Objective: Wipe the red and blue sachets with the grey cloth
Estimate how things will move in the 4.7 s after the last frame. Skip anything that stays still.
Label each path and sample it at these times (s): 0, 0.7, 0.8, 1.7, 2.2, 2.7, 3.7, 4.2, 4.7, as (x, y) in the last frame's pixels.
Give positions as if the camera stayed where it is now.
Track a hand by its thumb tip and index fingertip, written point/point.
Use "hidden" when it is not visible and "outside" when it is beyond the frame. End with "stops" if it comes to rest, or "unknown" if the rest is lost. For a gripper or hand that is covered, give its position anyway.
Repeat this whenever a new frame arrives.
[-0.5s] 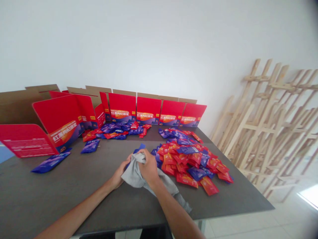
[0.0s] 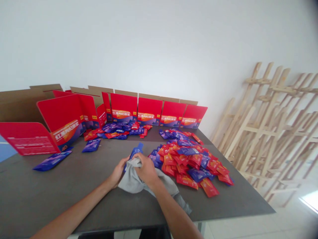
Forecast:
grey cloth: (138, 180) (136, 187) (135, 185) (137, 189) (136, 189) (137, 190) (137, 188) (141, 174) (139, 177)
blue sachet: (134, 155) (128, 154) (131, 155) (134, 155) (142, 144) hidden hidden hidden hidden
blue sachet: (91, 145) (91, 145) (91, 145) (91, 145) (91, 145) (91, 145) (103, 144) (130, 169) (129, 162)
left hand: (131, 158)/(136, 156) (128, 153)/(128, 149) (131, 155)/(132, 152) (132, 157)/(135, 155) (144, 141)/(144, 140) unknown
right hand: (137, 166)/(132, 160) (132, 174)/(125, 168) (134, 170)/(128, 163) (133, 173)/(127, 167) (131, 176)/(125, 172) (131, 176)/(128, 168) (131, 174)/(126, 170) (143, 160)/(140, 154) (141, 161)/(138, 157)

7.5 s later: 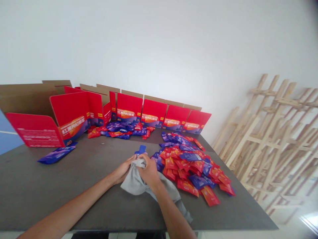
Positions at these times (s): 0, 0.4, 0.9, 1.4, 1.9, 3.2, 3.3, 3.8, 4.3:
grey cloth: (138, 183) (138, 190) (138, 191) (139, 190) (137, 189) (138, 192) (137, 191) (137, 186) (138, 190)
blue sachet: (140, 154) (152, 142) hidden hidden hidden hidden hidden hidden hidden
blue sachet: (57, 155) (57, 155) (57, 155) (57, 154) (96, 156) (129, 160) (125, 156) (135, 156) (136, 158)
left hand: (139, 156)/(143, 155) (153, 139)/(154, 136) (166, 140)/(167, 141) (82, 155)/(74, 153) (103, 158)/(98, 154) (127, 159)/(131, 160) (124, 155)/(130, 154) (133, 159)/(135, 152) (133, 161)/(136, 153)
right hand: (139, 166)/(137, 162) (133, 176)/(130, 170) (133, 175)/(131, 170) (132, 175)/(130, 170) (134, 174)/(130, 168) (132, 177)/(127, 172) (131, 177)/(127, 172) (137, 169)/(133, 164) (133, 174)/(129, 168)

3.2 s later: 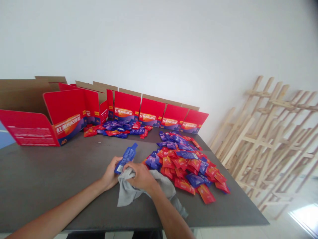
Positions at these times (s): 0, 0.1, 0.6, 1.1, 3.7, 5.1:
grey cloth: (135, 191) (134, 190) (134, 185) (135, 189) (135, 190) (141, 178)
blue sachet: (126, 159) (122, 155) (132, 155) (134, 157) hidden hidden
blue sachet: hidden hidden hidden hidden (122, 134) (133, 166)
left hand: (124, 158)/(129, 159) (121, 154)/(128, 153) (130, 158)/(132, 151) (130, 160)/(133, 152) (131, 137)/(123, 133) (133, 168)/(138, 162)
right hand: (129, 176)/(124, 171) (129, 176)/(124, 171) (134, 168)/(131, 163) (131, 173)/(127, 167) (129, 174)/(126, 171) (142, 162)/(139, 156)

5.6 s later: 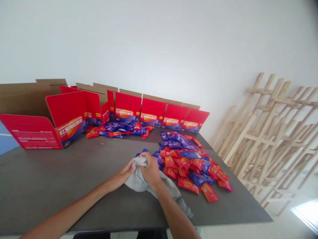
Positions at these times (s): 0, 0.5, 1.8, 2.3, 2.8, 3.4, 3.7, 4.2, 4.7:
grey cloth: (141, 181) (140, 183) (141, 182) (136, 194) stops
blue sachet: (140, 157) (133, 157) (131, 172) (130, 152) hidden hidden hidden hidden hidden
red sachet: hidden hidden hidden hidden hidden hidden (118, 134) (119, 136) (129, 144)
left hand: (136, 165)/(139, 155) (135, 161)/(135, 153) (134, 166)/(133, 178) (133, 146)/(134, 151) (178, 141)/(175, 140) (137, 138)/(139, 135) (117, 137)/(115, 131) (122, 139)/(116, 130) (132, 147)/(126, 150)
right hand: (143, 165)/(139, 159) (140, 165)/(137, 161) (142, 163)/(140, 159) (131, 179)/(125, 175) (129, 178)/(124, 171) (130, 180)/(125, 175) stops

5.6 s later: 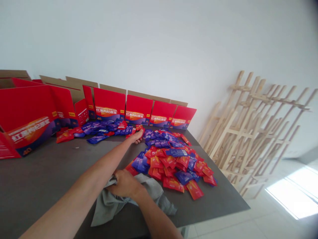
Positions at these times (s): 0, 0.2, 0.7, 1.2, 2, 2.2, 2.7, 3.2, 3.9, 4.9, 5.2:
grey cloth: (114, 204) (114, 204) (115, 205) (115, 191) (120, 184) (119, 187) (117, 186) (120, 188) (120, 188) (117, 207) (113, 207)
red sachet: (136, 139) (141, 138) (135, 134) (115, 157) (119, 161) (122, 160) (116, 159) (112, 172) (113, 168) hidden hidden
right hand: (107, 188)/(104, 183) (108, 188)/(105, 185) (108, 187)/(103, 183) (117, 173)/(114, 168) (126, 167)/(123, 161) (123, 169)/(120, 164) (124, 163)/(125, 160) (123, 164)/(124, 162) (123, 167)/(121, 163) (107, 186)/(100, 183) (108, 187)/(102, 181)

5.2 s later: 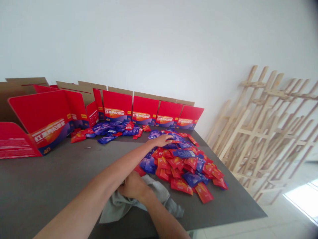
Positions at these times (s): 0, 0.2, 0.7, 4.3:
grey cloth: (122, 206) (120, 205) (119, 206) (125, 198)
red sachet: (147, 128) (147, 128) (146, 128) (120, 160)
left hand: (172, 142)/(173, 139) (160, 140)/(164, 138) (145, 138)/(148, 134) (117, 162)/(124, 165)
right hand: (117, 186)/(112, 180) (117, 187)/(114, 182) (115, 191)/(113, 178) (123, 183)/(116, 178)

